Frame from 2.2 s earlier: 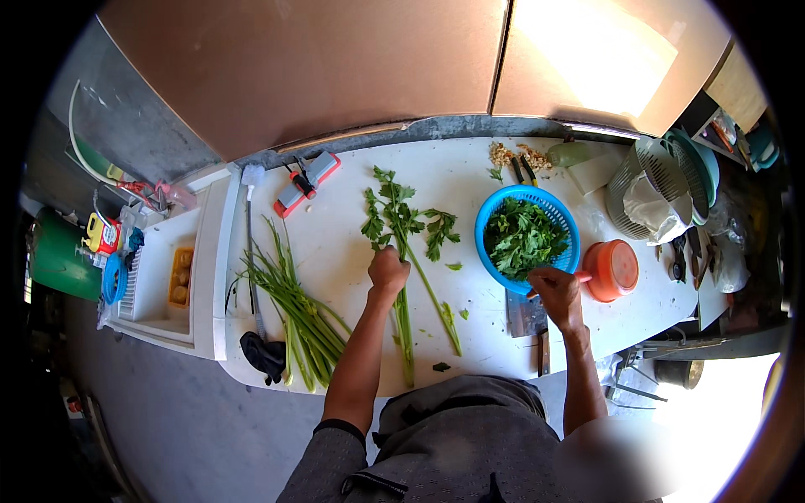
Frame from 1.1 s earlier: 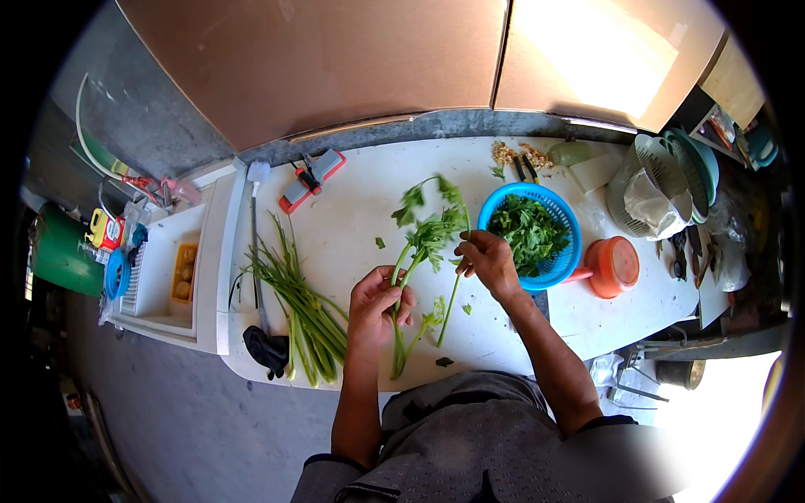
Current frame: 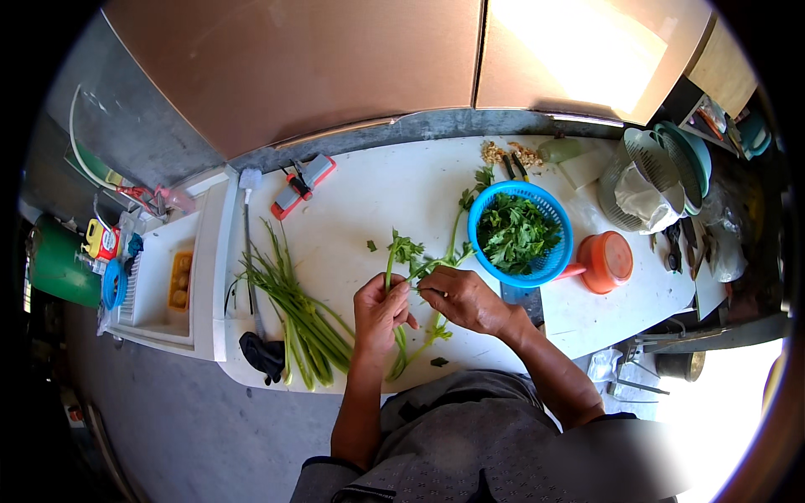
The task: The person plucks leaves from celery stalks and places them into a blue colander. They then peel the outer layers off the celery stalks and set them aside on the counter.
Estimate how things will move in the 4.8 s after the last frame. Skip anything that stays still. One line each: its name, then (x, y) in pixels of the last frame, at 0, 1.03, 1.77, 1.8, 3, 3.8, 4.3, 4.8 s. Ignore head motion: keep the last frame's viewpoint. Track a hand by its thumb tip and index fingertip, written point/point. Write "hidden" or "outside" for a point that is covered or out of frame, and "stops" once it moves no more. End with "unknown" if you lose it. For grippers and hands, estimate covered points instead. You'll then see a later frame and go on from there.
branched celery stalk: (396, 299) (384, 289) (419, 283) (418, 284) (420, 287) (405, 286) (377, 268) (377, 268)
left hand: (405, 282)/(407, 288) (379, 288)/(379, 282) (439, 271)/(432, 279) (439, 273)/(433, 281) (433, 277)/(431, 290) (429, 279)/(423, 287) (299, 252)/(277, 245) (383, 267)/(371, 265)
right hand: (429, 296)/(427, 291) (451, 258)/(450, 247) (452, 269)/(450, 259) (453, 265)/(451, 256) (468, 278)/(467, 266) (471, 280)/(473, 277) (548, 240)/(551, 227) (517, 307)/(515, 303)

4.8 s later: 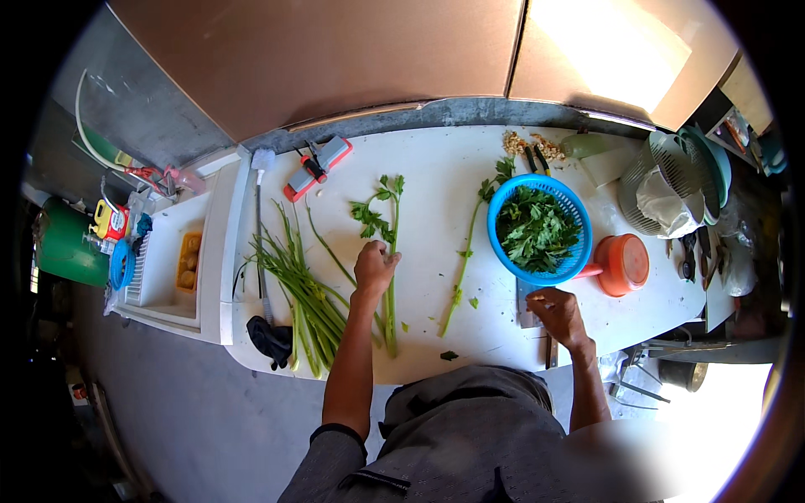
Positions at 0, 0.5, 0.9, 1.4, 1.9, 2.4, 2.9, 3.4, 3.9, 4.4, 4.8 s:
single celery stalk: (465, 255) (468, 238) (451, 256) (456, 277) (454, 281) (444, 279) (440, 277) (444, 276) (442, 283) (433, 258) (432, 262)
left hand: (397, 254)/(385, 251) (470, 252)/(458, 247) (447, 270)/(446, 270) (453, 300)/(449, 293) (442, 267)/(437, 260) (434, 258)/(431, 262) (438, 267)/(436, 265) (440, 284)/(436, 280) (435, 292)/(432, 284) (459, 262)/(451, 261) (472, 271)/(463, 264)
right hand: (532, 305)/(530, 301) (509, 327)/(508, 321) (503, 285)/(501, 275) (448, 252)/(444, 244) (448, 273)/(447, 273) (445, 273)/(451, 260) (454, 278)/(453, 276) (530, 235)/(531, 218) (483, 254)/(476, 241) (473, 287)/(466, 281) (472, 281)/(470, 277)

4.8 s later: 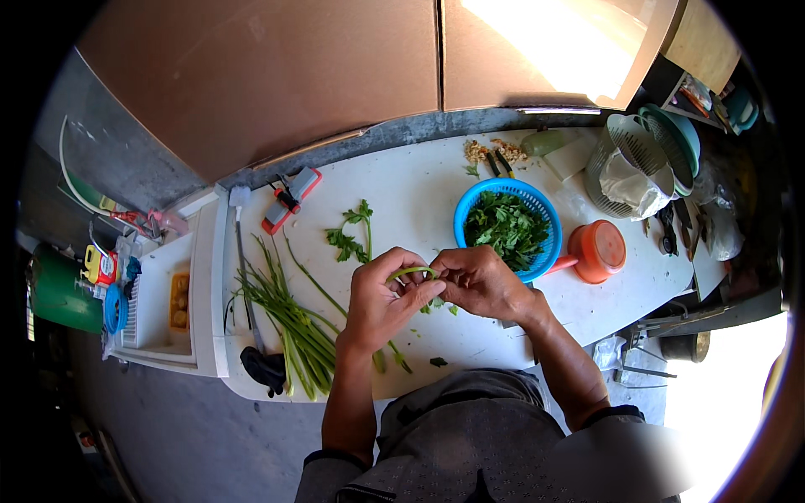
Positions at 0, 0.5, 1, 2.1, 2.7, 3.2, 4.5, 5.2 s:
branched celery stalk: (370, 254) (370, 254) (370, 254) (370, 254) (364, 285) (356, 329) (353, 353) (385, 306)
single celery stalk: (398, 274) (405, 275) (383, 273) (348, 321) hidden hidden hidden hidden
left hand: (434, 277)/(425, 272) (425, 265)/(421, 268) (401, 262)/(404, 265) (345, 276)/(333, 275) (382, 290)/(379, 288) (403, 298)/(401, 284) (436, 297)/(436, 302) (422, 298)/(423, 301)
right hand: (436, 287)/(435, 283) (439, 266)/(438, 271) (430, 273)/(420, 276) (512, 256)/(513, 246) (464, 284)/(463, 276) (410, 282)/(404, 282) (446, 286)/(441, 287) (440, 306)/(442, 304)

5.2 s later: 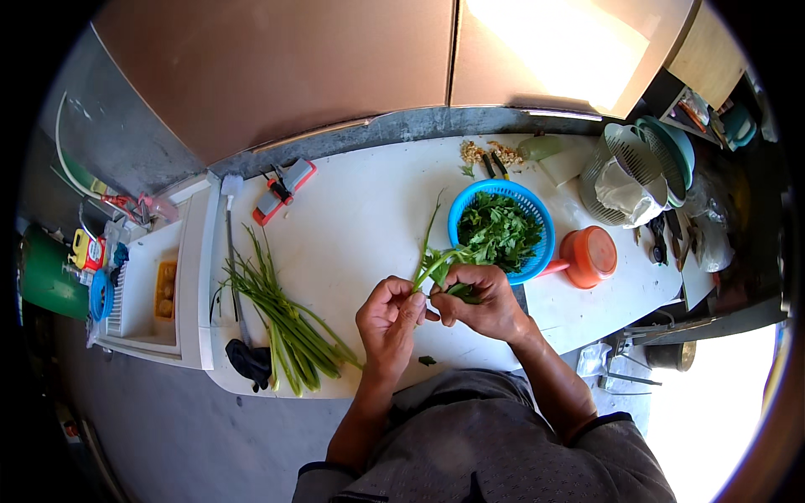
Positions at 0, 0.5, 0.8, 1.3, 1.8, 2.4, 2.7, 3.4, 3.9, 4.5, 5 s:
branched celery stalk: (418, 284) (420, 278) (399, 284) (394, 285) (407, 297) (404, 298) (381, 301) (392, 301) (392, 288) (393, 284) (364, 285)
left hand: (418, 294)/(419, 296) (420, 291)/(420, 292) (390, 297)/(390, 296) (378, 283)/(381, 281) (434, 299)/(427, 285) (416, 289)/(411, 294) (390, 286)/(392, 292) (393, 292)/(395, 292) (313, 275)/(304, 257) (387, 337)/(374, 331) (380, 318)/(383, 308)
right hand: (435, 302)/(438, 300) (437, 290)/(436, 287) (532, 234)/(533, 210) (450, 295)/(437, 282) (433, 299)/(431, 281) (433, 302)/(428, 295) (453, 269)/(447, 274) (433, 302)/(433, 296) (524, 240)/(532, 220) (476, 316)/(473, 310) (401, 347)/(402, 341)

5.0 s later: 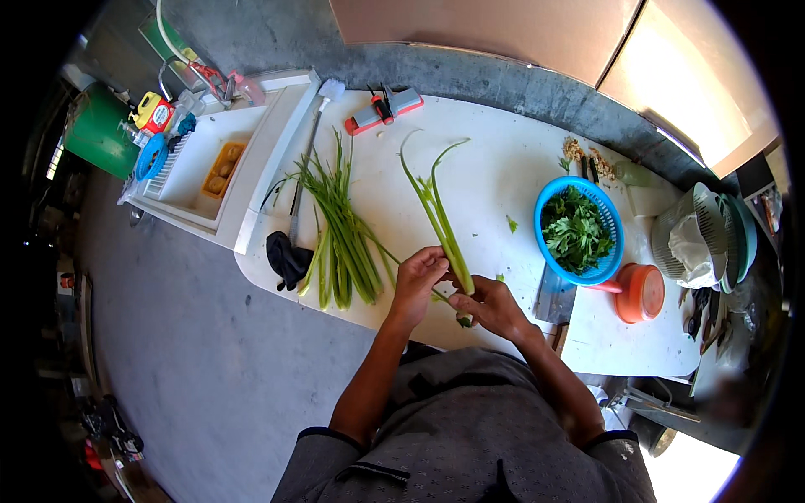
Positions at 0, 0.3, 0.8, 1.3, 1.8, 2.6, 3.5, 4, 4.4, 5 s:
branched celery stalk: (440, 224) (447, 244) (440, 246) (425, 260) (420, 259) (408, 249) (359, 256) (343, 258) (360, 252) (380, 260)
left hand: (445, 260)/(451, 253) (428, 284)/(424, 287) (456, 285)/(455, 305) (462, 291)/(460, 296) (460, 279)/(455, 280) (452, 288)/(450, 278) (433, 276)/(430, 269) (421, 269)/(431, 272) (387, 278)/(395, 276) (405, 268)/(412, 274)
right hand: (454, 297)/(454, 292) (459, 298)/(462, 304) (473, 285)/(467, 288) (467, 308)/(464, 310) (480, 284)/(474, 296) (470, 296)/(465, 305) (441, 279)/(442, 286) (428, 304)/(429, 303) (462, 291)/(467, 275) (472, 290)/(476, 284)

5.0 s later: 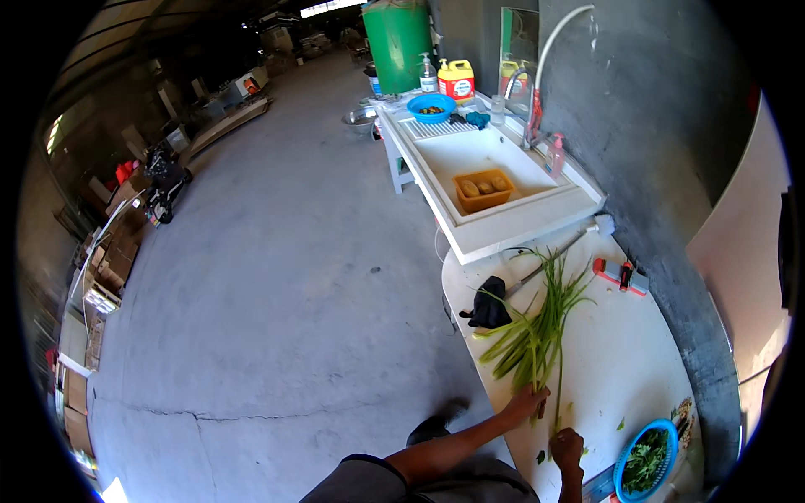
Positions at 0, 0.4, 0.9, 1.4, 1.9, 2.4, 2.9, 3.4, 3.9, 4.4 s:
branched celery stalk: (550, 371) (570, 372) (587, 376) (609, 395) stops
single celery stalk: (543, 359) (543, 359) (543, 359) (543, 359) (552, 342) (604, 366) stops
thick celery bunch: (543, 329) (543, 329) (543, 329) (543, 329) (543, 329) (543, 329) (539, 331) (555, 318) (540, 350) (544, 341)
outer celery stalk: hidden hidden hidden hidden hidden hidden hidden hidden (620, 347) (630, 369)
left hand: (548, 389)/(545, 396) (548, 375)/(550, 378) (571, 403)/(572, 406) (575, 406)/(577, 386) (539, 387)/(544, 375) (560, 390)/(564, 380) (519, 375)/(516, 366) (547, 387)/(555, 373) (561, 396)/(564, 382) (558, 383)/(560, 368)
right hand: (553, 439)/(559, 438) (577, 409)/(572, 407) (571, 411)/(565, 406) (577, 412)/(574, 413) (568, 426)/(582, 417) (565, 429)/(572, 423) (536, 404)/(541, 400) (555, 394)/(558, 398) (591, 393)/(578, 399) (591, 410)/(607, 403)

